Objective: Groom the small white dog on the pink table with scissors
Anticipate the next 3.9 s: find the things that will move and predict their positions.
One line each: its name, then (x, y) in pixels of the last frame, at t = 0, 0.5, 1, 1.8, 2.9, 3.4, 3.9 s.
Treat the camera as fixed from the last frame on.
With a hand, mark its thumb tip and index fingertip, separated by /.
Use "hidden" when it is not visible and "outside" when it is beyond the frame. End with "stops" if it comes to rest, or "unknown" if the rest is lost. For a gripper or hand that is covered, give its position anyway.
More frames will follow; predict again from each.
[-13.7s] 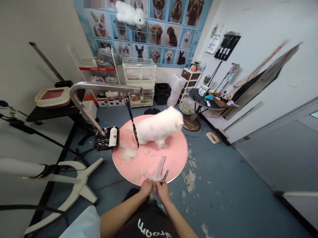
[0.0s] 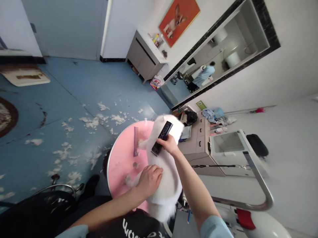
black electric clippers: (162, 138) (149, 129) (141, 148) (160, 132) (188, 173) (194, 178) (194, 183)
small white dog: (164, 165) (164, 165) (164, 165) (164, 165) hidden hidden (155, 156)
left hand: (159, 172)/(163, 172) (150, 176)/(156, 172) (154, 183)/(160, 178) (153, 194)/(162, 184) unknown
right hand: (159, 135)/(162, 135) (143, 136)/(147, 133) (139, 147)/(143, 144) (152, 141)/(155, 137) (186, 183)/(181, 174) (190, 192)/(184, 183) (199, 184)/(191, 174)

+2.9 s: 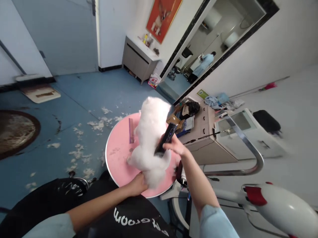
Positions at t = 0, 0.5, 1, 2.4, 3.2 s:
black electric clippers: (166, 139) (175, 145) (179, 153) (179, 136) (174, 151)
small white dog: hidden hidden (149, 140) (154, 142) (160, 145)
right hand: (163, 147)/(161, 143) (170, 156)/(165, 150) (182, 152)/(175, 146) (176, 143)/(175, 139) (175, 159)/(174, 153)

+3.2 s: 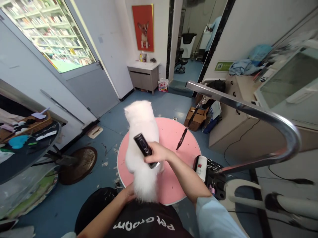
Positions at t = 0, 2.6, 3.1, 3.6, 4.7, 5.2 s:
black electric clippers: (146, 150) (160, 118) (164, 131) (161, 124) (140, 108) (131, 122)
small white dog: (143, 147) hidden hidden (145, 147) (143, 138) (147, 140)
right hand: (147, 159)/(148, 152) (155, 120)/(158, 120) (161, 130)/(161, 129) (158, 126)/(160, 127) (135, 112)/(141, 107) (127, 122)/(133, 121)

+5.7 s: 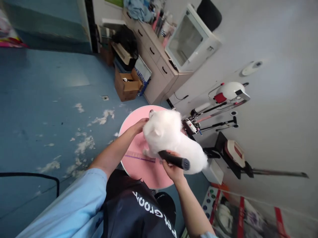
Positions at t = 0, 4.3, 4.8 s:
small white dog: (173, 140) (166, 139) hidden
left hand: (155, 120)/(155, 123) (145, 129)/(149, 122) unknown

